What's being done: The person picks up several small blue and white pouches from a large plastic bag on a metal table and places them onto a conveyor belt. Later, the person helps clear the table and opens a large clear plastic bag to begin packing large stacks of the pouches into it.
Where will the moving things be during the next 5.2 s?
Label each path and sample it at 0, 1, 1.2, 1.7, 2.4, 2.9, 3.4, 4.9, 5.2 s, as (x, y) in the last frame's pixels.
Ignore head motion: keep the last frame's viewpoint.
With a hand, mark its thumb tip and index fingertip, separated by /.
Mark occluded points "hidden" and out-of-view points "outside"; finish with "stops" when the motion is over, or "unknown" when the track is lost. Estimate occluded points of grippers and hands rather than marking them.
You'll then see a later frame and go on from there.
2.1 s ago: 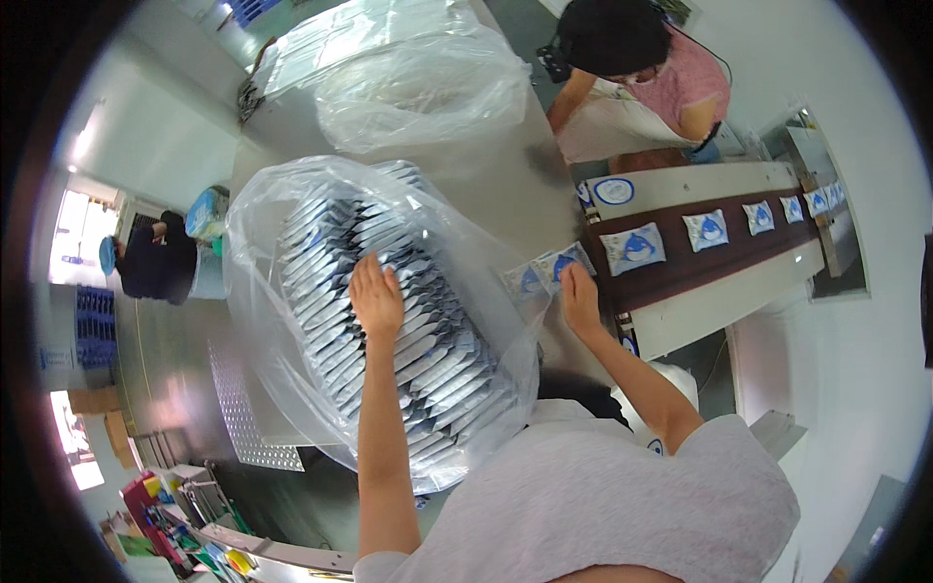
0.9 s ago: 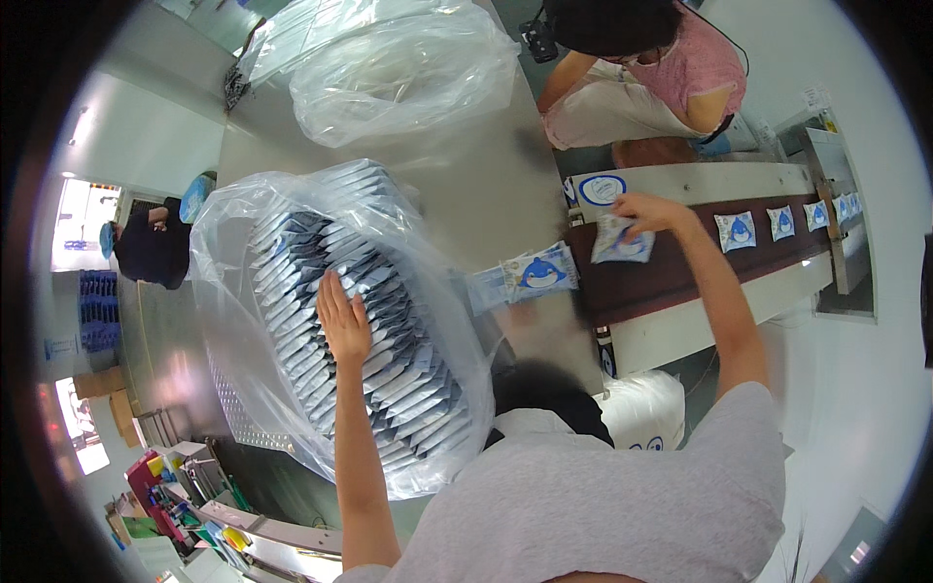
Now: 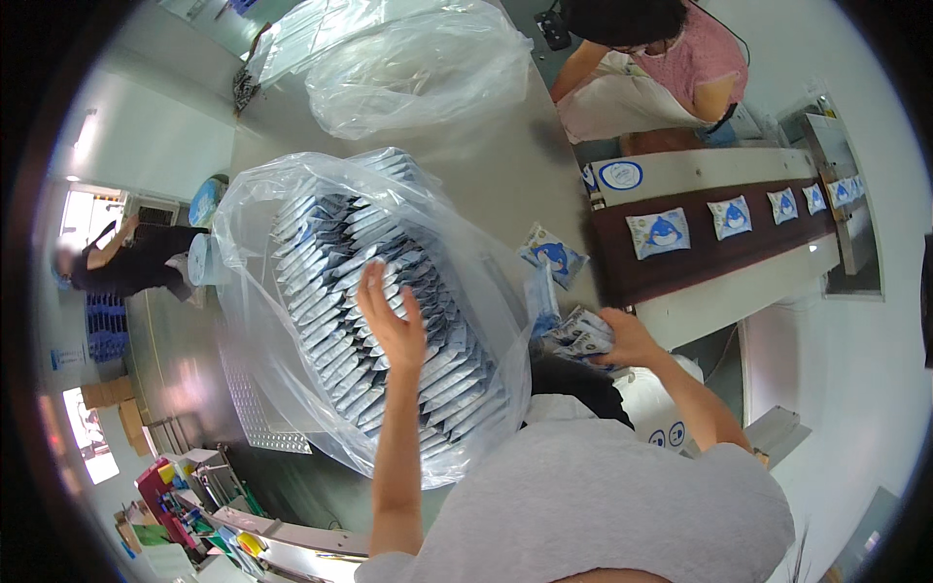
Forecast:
stack of blue and white pouches: (580, 335) (554, 300) (534, 326) (484, 345) (330, 374) (333, 191) (349, 217) hidden hidden
stack of blue and white pouches: hidden hidden hidden hidden hidden hidden hidden (587, 253) (549, 284)
left hand: (408, 287)/(391, 263) (564, 333)/(525, 289) (487, 331)/(513, 302) (459, 366)/(480, 312) (356, 375)/(333, 353) (331, 391)/(323, 369) (407, 351)/(391, 331) (593, 296)/(586, 301) (548, 289)/(562, 284)
right hand: (593, 361)/(597, 324) (581, 344)/(574, 260) (650, 240)/(637, 201) (541, 262)/(547, 227) (355, 388)/(345, 318) (366, 208)/(338, 154) (343, 260)/(336, 206) (599, 249)/(568, 225) (558, 294)/(556, 272)

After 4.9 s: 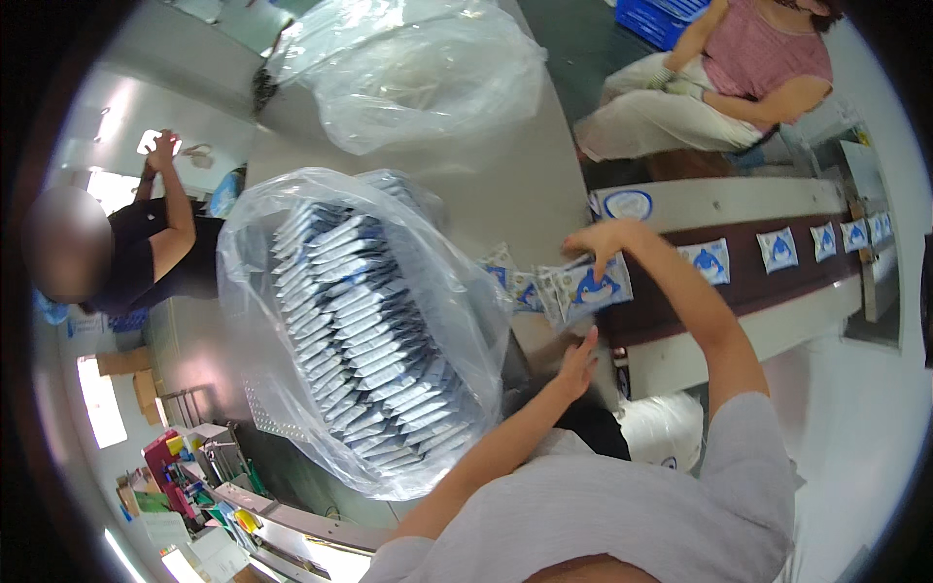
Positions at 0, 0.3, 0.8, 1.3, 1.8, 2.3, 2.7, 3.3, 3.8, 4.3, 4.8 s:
large clear plastic bag of pouches: (364, 328) (364, 328) (364, 328) (364, 328) (362, 292) (362, 308) (354, 321) stops
stack of blue and white pouches: (586, 287) (546, 315) (575, 317) (407, 309) (313, 178) (363, 191) (318, 200) stops
stack of blue and white pouches: hidden hidden hidden hidden hidden hidden hidden (561, 291) (583, 294) (563, 313) (466, 363)
left hand: (589, 331)/(585, 333) (543, 321)/(562, 313) (578, 379)/(491, 306) (307, 233)/(267, 184) (270, 152)/(271, 142) (264, 173)/(269, 156) (336, 349)/(324, 318) (398, 406)/(388, 377) (572, 341)/(580, 345) (570, 340)/(568, 318) (354, 465)/(306, 467)
right hand: (600, 283)/(572, 253) (554, 325)/(556, 301) (588, 338)/(581, 290) (445, 326)/(420, 283) (325, 212)/(312, 149) (368, 204)/(347, 169) (408, 250)/(401, 219) (507, 331)/(497, 307) (586, 285)/(573, 259) (577, 353)/(576, 284) (486, 408)/(445, 342)

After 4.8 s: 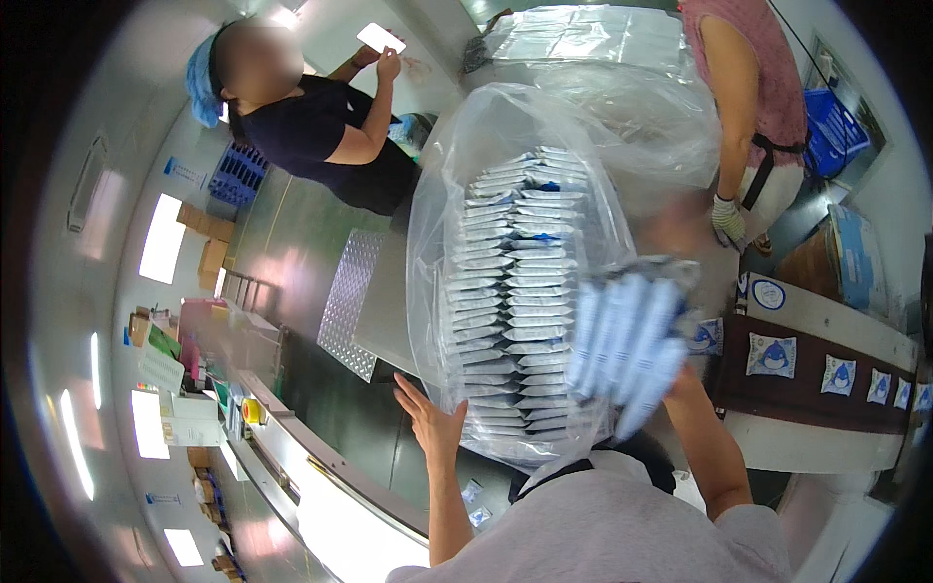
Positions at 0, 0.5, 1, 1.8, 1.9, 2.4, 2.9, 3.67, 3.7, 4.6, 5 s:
large clear plastic bag of pouches: (513, 284) (524, 288) (514, 293) (514, 293) (514, 293) (514, 293) (514, 293) (493, 290) (493, 290) (511, 290) (511, 290)
stack of blue and white pouches: (630, 343) (488, 379) (489, 382) (482, 399) (482, 399) (482, 399) (482, 399) hidden hidden hidden hidden
stack of blue and white pouches: hidden hidden hidden (724, 330) (724, 330) (708, 337) (663, 389) (454, 362) (452, 370) (472, 370) hidden
left hand: (457, 399)/(410, 378) (427, 430)/(417, 426) (429, 400)/(410, 373) (496, 394)/(490, 385) (495, 394)/(489, 384) (499, 398)/(490, 388) (507, 404)/(496, 387) (375, 358)/(372, 364) (377, 365)/(373, 368) (470, 358)/(465, 343) (466, 358)/(462, 340)
right hand: (652, 371)/(631, 315) (492, 426)/(463, 380) (482, 443)/(459, 401) (720, 353)/(719, 345) (759, 330)/(758, 320) (710, 348)/(706, 321) (675, 411)/(686, 369) (481, 387)/(471, 329) (472, 396)/(465, 337) (653, 420)/(662, 420) (671, 405)/(671, 404)

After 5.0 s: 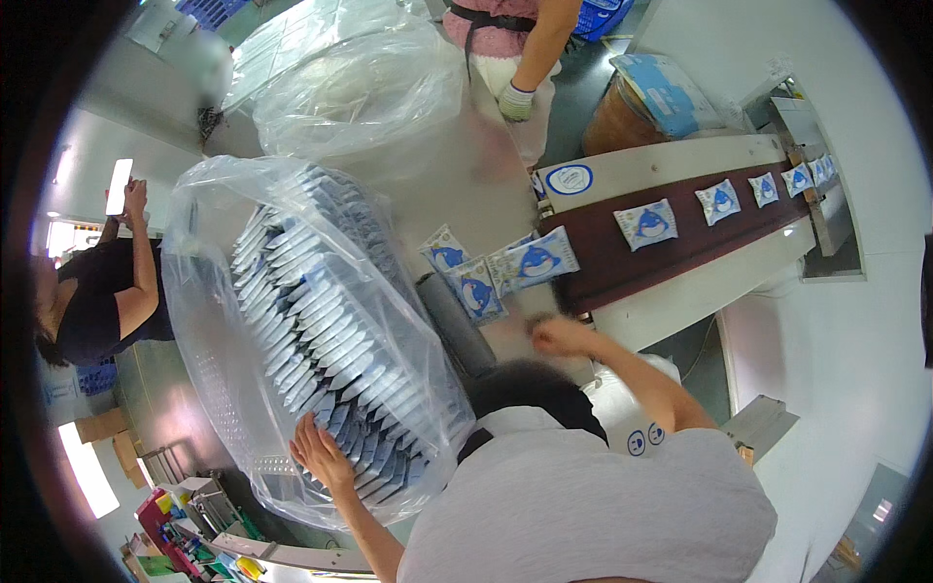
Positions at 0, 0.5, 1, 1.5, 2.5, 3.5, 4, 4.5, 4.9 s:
stack of blue and white pouches: (532, 262) (529, 267) (525, 325) (485, 261) (303, 380) (312, 392) hidden hidden hidden
stack of blue and white pouches: hidden hidden hidden hidden hidden (517, 265) (518, 268) (500, 312) (431, 242)
left hand: (322, 428)/(311, 412) (322, 429)/(310, 414) (328, 429)/(315, 413) (334, 423)/(312, 409) (236, 472)/(220, 465) (290, 395)/(274, 375) (292, 399)/(277, 380) (297, 395)/(280, 378) (208, 401)/(186, 387)
right hand: (544, 337)/(544, 335) (551, 265)/(539, 244) (538, 342)/(533, 306) (481, 290)/(493, 258) (305, 386)/(277, 351) (648, 209)/(641, 198) (537, 273)/(525, 249) (522, 342)/(527, 296) (462, 326)/(422, 255)

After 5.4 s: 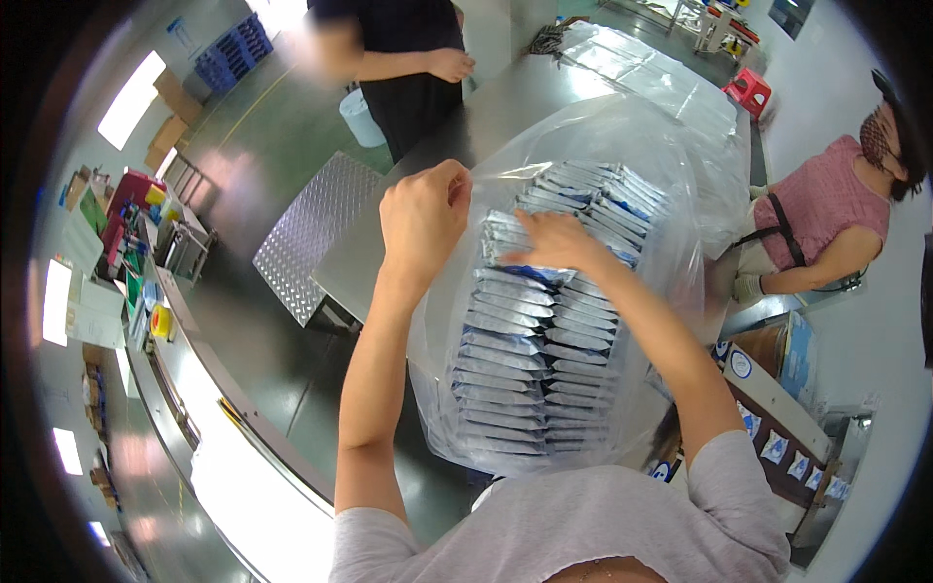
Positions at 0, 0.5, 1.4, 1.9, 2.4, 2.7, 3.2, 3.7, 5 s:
large clear plastic bag of pouches: (554, 291) (560, 286) (560, 286) (560, 286) (560, 286) (560, 286) (560, 286) (576, 280) (555, 275)
stack of blue and white pouches: (513, 240) (558, 254) hidden hidden hidden hidden hidden hidden hidden
stack of blue and white pouches: hidden hidden (668, 382) (671, 388) (638, 369) (647, 336) (710, 297) (568, 182) hidden
left hand: (462, 184)/(462, 180) (560, 179)/(581, 166) (504, 245)/(509, 218) (514, 245)/(518, 218) (518, 248)/(518, 220) (513, 251)/(514, 222) (549, 246)/(574, 215) (532, 90)/(526, 91) (524, 236)/(519, 202)
right hand: (517, 256)/(528, 214) (580, 224)/(557, 222) (648, 426)/(649, 420) (686, 403)/(688, 387) (634, 389)/(655, 372) (643, 347)/(658, 336) (699, 305)/(697, 299) (572, 220)/(587, 169) (687, 408)/(686, 404)

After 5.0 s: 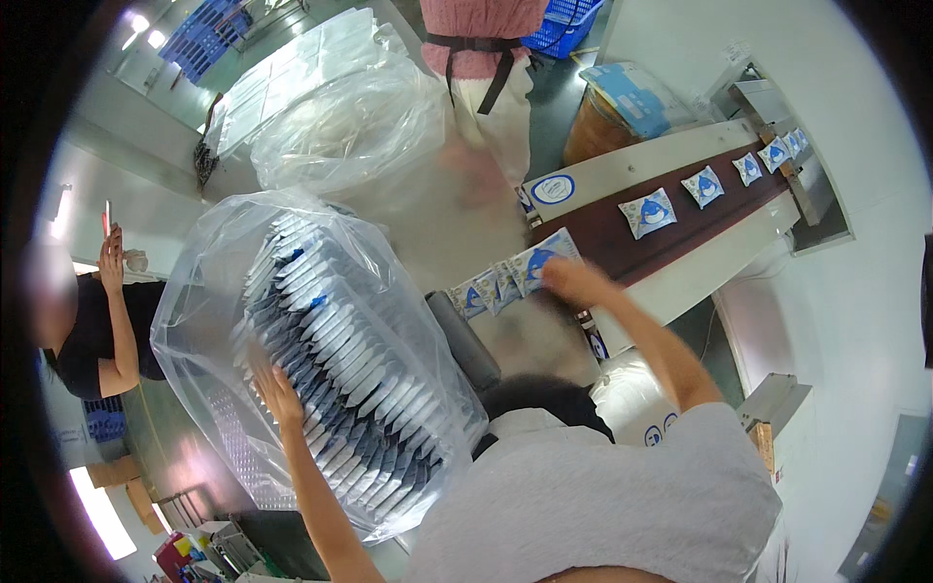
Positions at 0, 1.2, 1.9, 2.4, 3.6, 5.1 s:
stack of blue and white pouches: (513, 277) (493, 300) (349, 234) (253, 285) (254, 272) (254, 272)
stack of blue and white pouches: hidden hidden hidden hidden (493, 279) (455, 261)
left hand: (277, 363)/(258, 344) (288, 367)/(267, 349) (193, 276)/(177, 259) (175, 268)/(167, 260) (466, 447)/(459, 419) (435, 259)/(437, 267)
right hand: (555, 281)/(553, 277) (516, 324)/(494, 286) (388, 276)/(362, 202) (272, 284)/(247, 262) (629, 199)/(621, 189) (452, 275)/(451, 239)

